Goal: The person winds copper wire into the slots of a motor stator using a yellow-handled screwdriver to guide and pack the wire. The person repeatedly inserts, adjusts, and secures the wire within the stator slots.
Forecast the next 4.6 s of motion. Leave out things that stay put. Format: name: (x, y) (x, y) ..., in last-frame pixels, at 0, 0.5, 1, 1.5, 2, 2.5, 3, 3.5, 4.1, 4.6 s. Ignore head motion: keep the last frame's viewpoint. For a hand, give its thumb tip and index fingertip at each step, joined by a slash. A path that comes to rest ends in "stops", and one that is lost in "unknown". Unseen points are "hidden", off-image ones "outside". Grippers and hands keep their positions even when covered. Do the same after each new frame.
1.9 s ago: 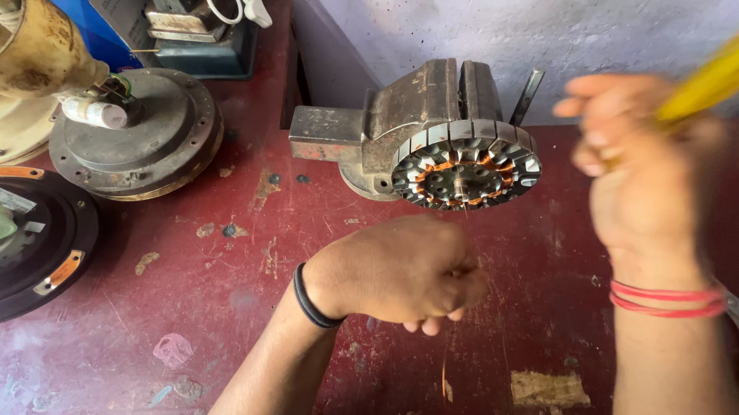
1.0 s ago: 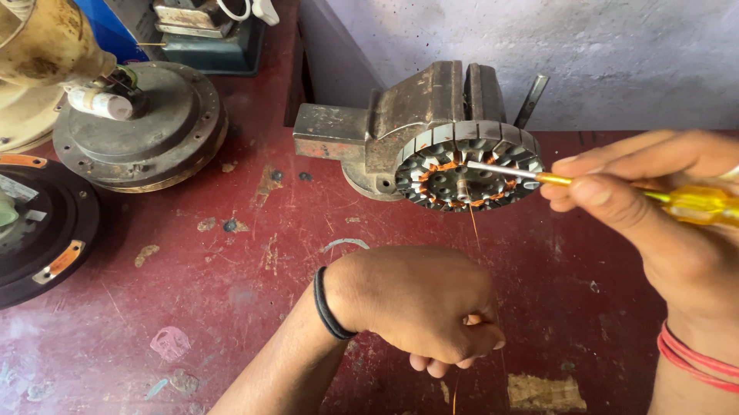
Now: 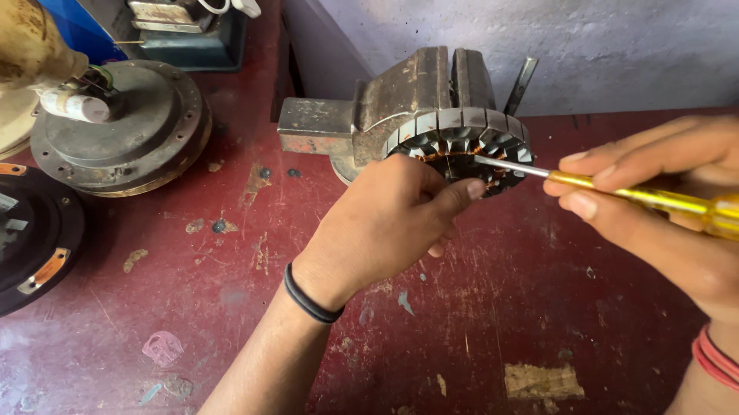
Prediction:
yellow-handled screwdriver: (670, 201) (645, 206) (649, 216) (645, 220) (589, 242) (626, 230) (633, 225) (674, 224) (592, 255) (698, 260)
left hand: (481, 187)/(445, 236) (448, 200)/(456, 206) (446, 202)/(455, 200) (441, 202)/(455, 201) (436, 204)/(451, 203) (436, 211)/(451, 208) (439, 211)/(450, 209) (433, 214)/(448, 211) (436, 217)/(450, 220) (434, 220)/(448, 225)
right hand: (589, 188)/(604, 175) (550, 171)/(585, 174) (551, 176)/(583, 184) (548, 182)/(584, 187) (505, 213)/(525, 213) (533, 190)/(571, 193) (539, 187)/(575, 193) (568, 180)/(610, 188) (515, 193)/(543, 199) (577, 207)/(610, 203)

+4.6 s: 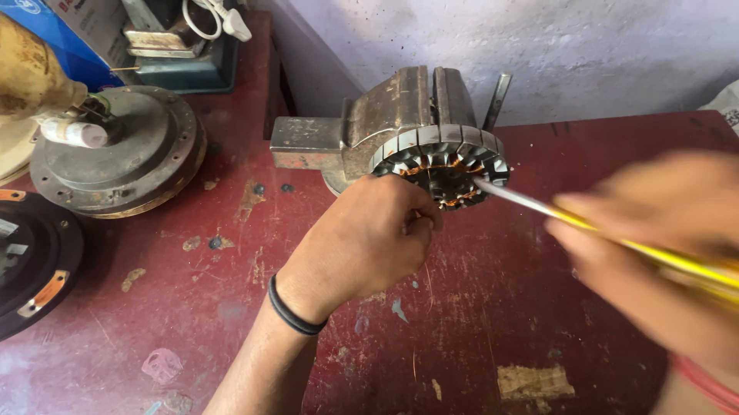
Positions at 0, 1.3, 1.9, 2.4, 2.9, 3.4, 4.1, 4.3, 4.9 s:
yellow-handled screwdriver: (658, 254) hidden hidden hidden (680, 209) (631, 213) (579, 243) (585, 245) (604, 236)

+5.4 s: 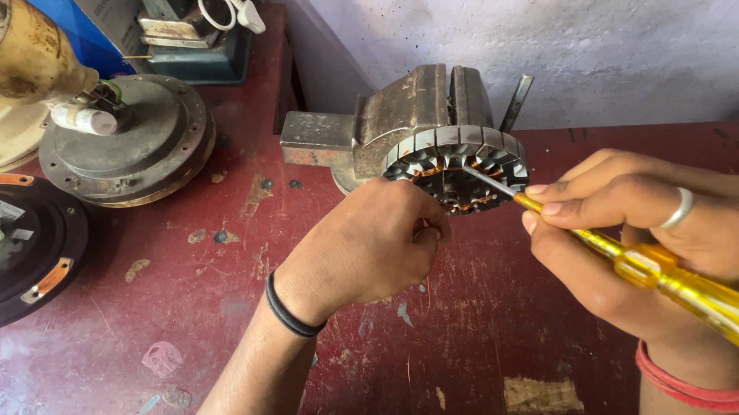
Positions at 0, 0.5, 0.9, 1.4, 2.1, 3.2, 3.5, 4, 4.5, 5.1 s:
yellow-handled screwdriver: (624, 256) (598, 267) (594, 292) (713, 265) (501, 220) (583, 181) (574, 207) (536, 187) (555, 173) (567, 188)
thin copper wire: (441, 237) (443, 238) (437, 241) (453, 315) (479, 360) (446, 263) (451, 261) (452, 258) (480, 262) (483, 274)
left hand: (424, 236)/(439, 245) (426, 241)/(438, 243) (421, 241)/(436, 245) (438, 312)/(478, 331) (471, 380)/(480, 390) (454, 141)/(457, 203) (455, 141)/(460, 203) (454, 146)/(453, 211) (460, 148)/(454, 193) (449, 177)/(470, 111)
right hand: (528, 211)/(559, 216) (515, 204)/(536, 215) (505, 218)/(532, 230) (562, 212)/(568, 194) (476, 221)/(461, 197) (514, 166)/(533, 157) (484, 178)/(489, 146) (461, 179)/(474, 116) (475, 147)/(478, 123) (486, 159)/(486, 134)

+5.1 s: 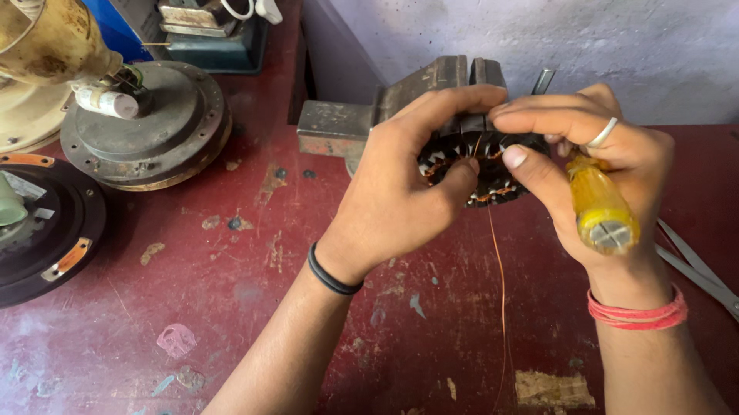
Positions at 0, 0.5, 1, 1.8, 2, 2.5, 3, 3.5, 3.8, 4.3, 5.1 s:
yellow-handled screwdriver: (587, 179) (577, 173) (557, 171) (585, 164) (585, 167) (576, 172) (575, 168) (580, 159) (654, 137) (509, 203) (507, 196)
thin copper wire: (500, 263) (481, 272) (473, 268) (480, 254) (483, 251) (479, 273) (467, 259) (464, 266) (477, 263) (490, 264) (470, 260)
left hand: (467, 166)/(493, 100) (483, 156)/(490, 93) (487, 164)/(453, 189) (460, 135)/(448, 177) (464, 143)/(449, 189) (476, 193)/(458, 219) (479, 160)/(442, 158) (460, 159)/(485, 102) (434, 163)/(464, 110) (434, 161)/(469, 115) (419, 126)/(465, 124)
right hand: (505, 150)/(506, 124) (500, 155)/(505, 115) (485, 158)/(494, 109) (508, 172)/(493, 135) (509, 181)/(490, 130) (506, 186)/(485, 125) (493, 167)/(502, 120) (497, 178)/(491, 129) (546, 134)/(552, 129) (467, 214)/(486, 217) (463, 200)/(478, 211)

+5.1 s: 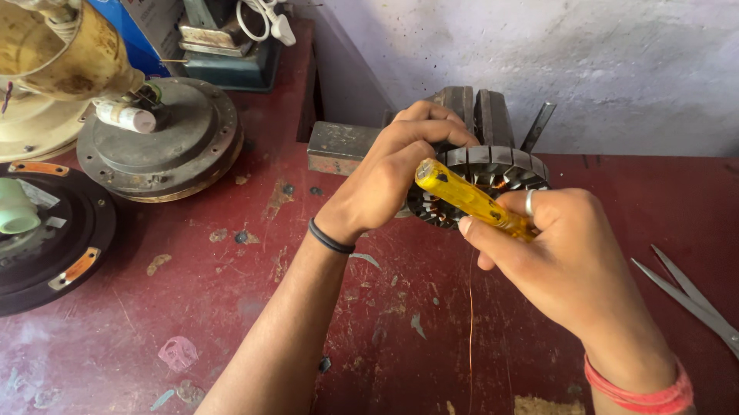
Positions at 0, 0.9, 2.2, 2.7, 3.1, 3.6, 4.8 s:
yellow-handled screwdriver: (508, 221) (489, 235) (691, 202) (679, 235) (636, 270) (611, 270) (649, 260)
thin copper wire: (471, 282) (462, 283) (431, 234) (424, 238) (422, 239) (430, 242) (453, 261)
left hand: (425, 153)/(469, 152) (433, 165)/(464, 160) (480, 189)/(492, 137) (475, 192)/(484, 142) (474, 195)/(483, 146) (467, 192)/(461, 142) (462, 259)/(447, 284)
right hand: (466, 224)/(479, 235) (450, 238)/(454, 247) (730, 185)/(633, 187) (617, 203)/(605, 218) (569, 230)/(580, 232) (555, 242)/(565, 236) (580, 240)/(594, 223)

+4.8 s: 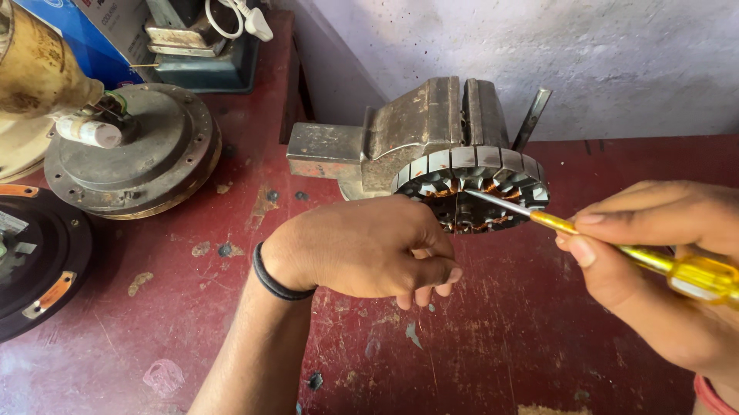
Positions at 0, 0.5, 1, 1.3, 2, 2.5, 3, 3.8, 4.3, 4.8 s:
yellow-handled screwdriver: (667, 266) (650, 274) (650, 274) (662, 270) (645, 280) (658, 282) (636, 280) (600, 293) (674, 287) (636, 285)
thin copper wire: (446, 271) (445, 277) (446, 284) (447, 288) stops
left hand: (455, 269)/(441, 295) (454, 276)/(442, 299) (458, 287)/(444, 309) (457, 288)/(445, 312) (456, 290)/(444, 316) (463, 295)/(448, 316) (460, 294)/(446, 316) (455, 296)/(443, 318) (456, 295)/(444, 319) (458, 296)/(449, 319)
right hand: (587, 243)/(603, 224) (557, 240)/(577, 227) (558, 234)/(579, 231) (568, 234)/(588, 227) (559, 238)/(573, 232) (570, 243)/(581, 237) (554, 234)/(563, 230) (524, 235)/(527, 209) (555, 234)/(561, 218) (529, 238)/(539, 223)

